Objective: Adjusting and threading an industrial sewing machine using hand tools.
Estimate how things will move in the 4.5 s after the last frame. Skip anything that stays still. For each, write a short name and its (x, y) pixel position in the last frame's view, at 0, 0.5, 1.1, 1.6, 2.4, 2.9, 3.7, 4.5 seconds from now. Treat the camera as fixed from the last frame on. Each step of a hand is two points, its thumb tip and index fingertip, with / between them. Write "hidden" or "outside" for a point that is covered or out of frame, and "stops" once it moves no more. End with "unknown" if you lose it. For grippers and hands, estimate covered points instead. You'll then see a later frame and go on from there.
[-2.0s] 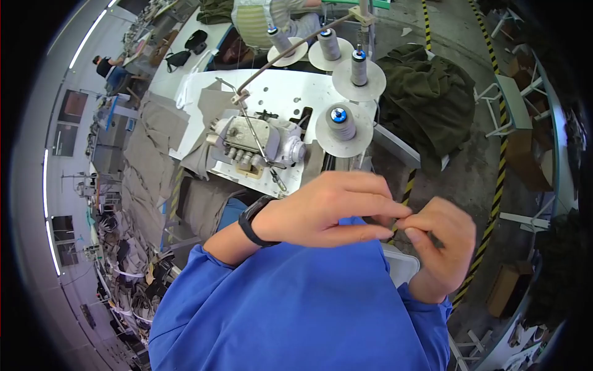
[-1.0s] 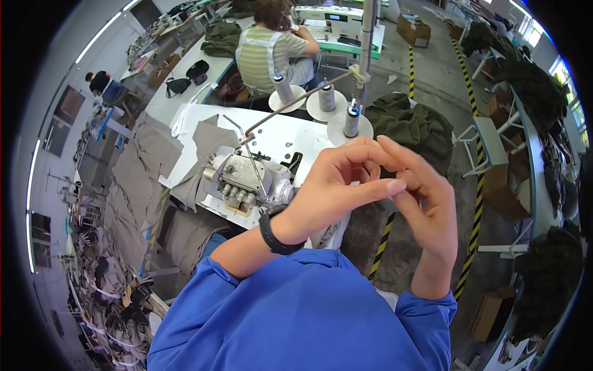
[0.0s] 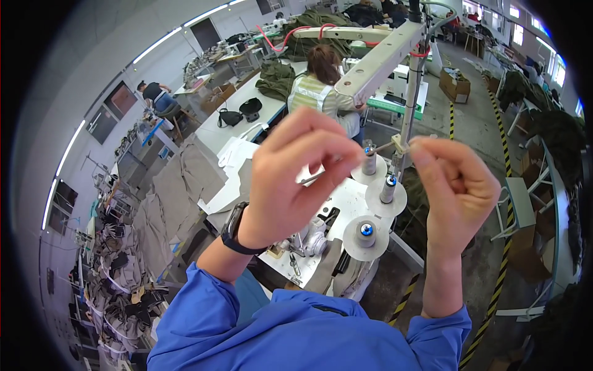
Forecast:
thin grey sewing thread: (385, 148) (373, 102) (345, 96) (306, 271) (300, 246) (295, 253) (319, 232) (291, 249)
left hand: (348, 154)/(353, 149) (344, 108)/(361, 97) (342, 107)/(340, 106) (299, 269)/(302, 270) (298, 252)/(298, 241) (296, 262)/(292, 255) (314, 238)/(322, 232) (287, 250)/(290, 252)
right hand: (412, 152)/(417, 142) (392, 115)/(399, 105) (385, 130)/(406, 87) (313, 277)/(311, 266) (336, 240)/(341, 217) (284, 249)/(310, 226) (324, 234)/(320, 228) (320, 295)/(321, 293)

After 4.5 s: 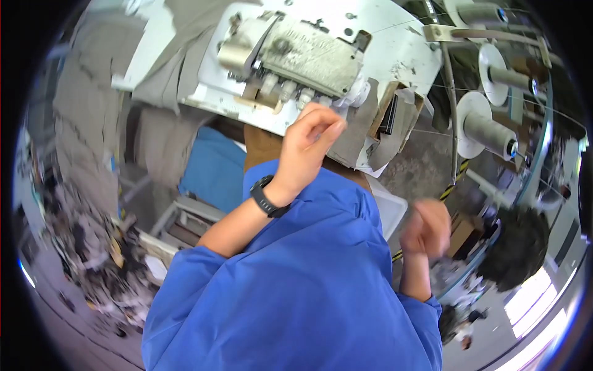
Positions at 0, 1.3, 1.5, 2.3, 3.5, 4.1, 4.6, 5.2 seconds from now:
curved metal tweezers with yellow band: hidden hidden hidden hidden hidden (404, 204) (375, 142) (386, 130)
bundle of grey fabric strips: (397, 130) (397, 130) (397, 130) (406, 109) (389, 141) (391, 139) (393, 129) hidden
left hand: (341, 126)/(344, 127) (244, 150)/(254, 136) (258, 157)/(268, 145) (400, 110)/(407, 101) (386, 133)/(407, 137) (384, 128)/(401, 128) (285, 144)/(299, 132) (295, 113)/(302, 108)
right hand: (413, 209)/(419, 209) (273, 177)/(279, 169) (279, 152)/(287, 148) (414, 139)/(413, 134) (407, 137)/(409, 140) (403, 202)/(404, 194) (374, 129)/(380, 129) (385, 121)/(385, 125)

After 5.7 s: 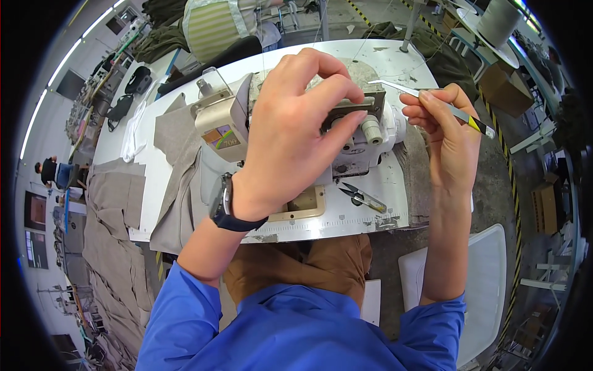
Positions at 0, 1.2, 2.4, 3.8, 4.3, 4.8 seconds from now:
curved metal tweezers with yellow band: (437, 104) (442, 98) (434, 135) (437, 138) (446, 126) (436, 124)
thin grey sewing thread: (364, 51) hidden (373, 112) (372, 117) (370, 96) (369, 94)
right hand: (428, 93)/(429, 96) (431, 87)/(431, 90) (432, 130)/(432, 133) (436, 132)/(440, 138) (429, 114)/(439, 121) (417, 111)/(424, 116)

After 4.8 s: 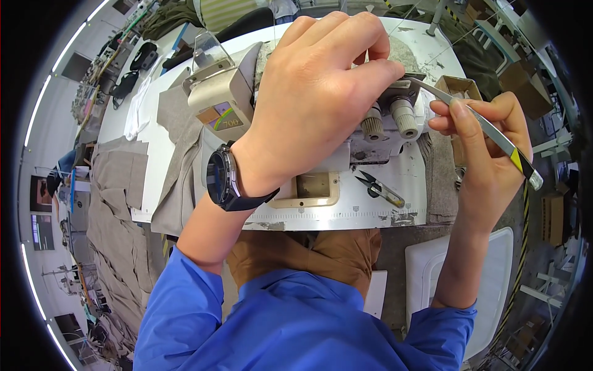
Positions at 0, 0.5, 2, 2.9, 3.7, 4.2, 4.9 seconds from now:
curved metal tweezers with yellow band: (480, 122) (481, 113) (446, 169) (445, 150) (375, 234) (392, 206) (358, 259)
thin grey sewing thread: (406, 75) (404, 76) (409, 172) (400, 94) (338, 217) (259, 168) (332, 193)
left hand: (376, 75)/(396, 65) (378, 75)/(400, 67) (368, 252)/(399, 236) (380, 86)/(370, 87) (323, 227)/(327, 220) (242, 177)/(256, 169) (312, 193)/(338, 182)
right hand: (459, 104)/(466, 111) (457, 95)/(462, 101) (404, 153)/(404, 145) (417, 111)/(415, 124) (348, 205)/(356, 197) (374, 172)/(377, 173) (344, 241)/(348, 237)

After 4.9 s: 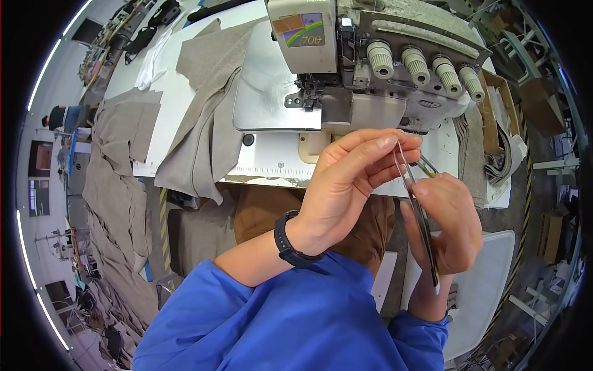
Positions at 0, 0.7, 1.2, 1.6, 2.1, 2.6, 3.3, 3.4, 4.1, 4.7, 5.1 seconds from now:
curved metal tweezers with yellow band: (419, 215) (465, 165) (468, 163) (468, 166) (466, 161) (461, 161) (448, 171) (454, 160) (445, 153) stops
thin grey sewing thread: (398, 140) (457, 94) (457, 92) (456, 93) (454, 89) (450, 94) (431, 94) (428, 94) (424, 90) (421, 92) (419, 93)
left hand: (380, 136)/(403, 132) (289, 158)/(288, 147) (282, 152)/(281, 143) (283, 152)/(282, 142) (283, 153)/(282, 141) (283, 153)/(282, 143) (290, 156)/(286, 145) stops
right hand: (401, 196)/(415, 187) (458, 146)/(467, 123) (461, 143)/(469, 119) (461, 146)/(471, 122) (458, 137)/(467, 115) (454, 137)/(463, 115) (428, 146)/(444, 142) (434, 138)/(450, 135) (431, 126)/(441, 126) (427, 131)/(441, 128) (426, 134)/(440, 132)

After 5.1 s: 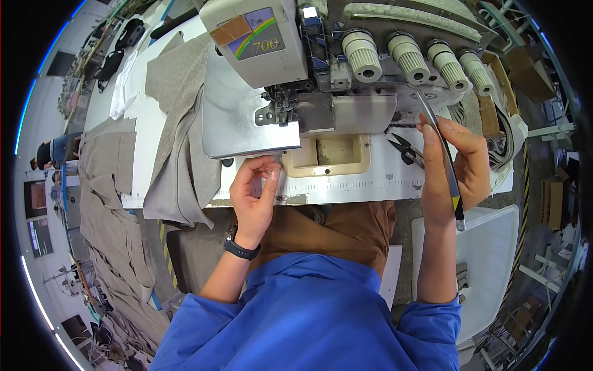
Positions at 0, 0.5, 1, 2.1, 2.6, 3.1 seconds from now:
curved metal tweezers with yellow band: (446, 156) (443, 155) (437, 159) (430, 152) (435, 156) (428, 157)
thin grey sewing thread: (410, 85) (402, 85) (396, 92) (389, 88) stops
sewing machine's hinged front cover: (354, 113) (354, 113) (354, 113) (352, 112) (352, 160) (345, 163)
left hand: (276, 172)/(272, 160) (276, 172)/(272, 160) (278, 173)/(273, 161) (381, 195)/(372, 158) (367, 246)/(362, 226) (246, 192)/(243, 190)
right hand: (422, 132)/(439, 128) (418, 130)/(431, 128) (416, 139)/(432, 137) (405, 131)/(419, 128) (422, 136)/(432, 131) (412, 133)/(421, 131)

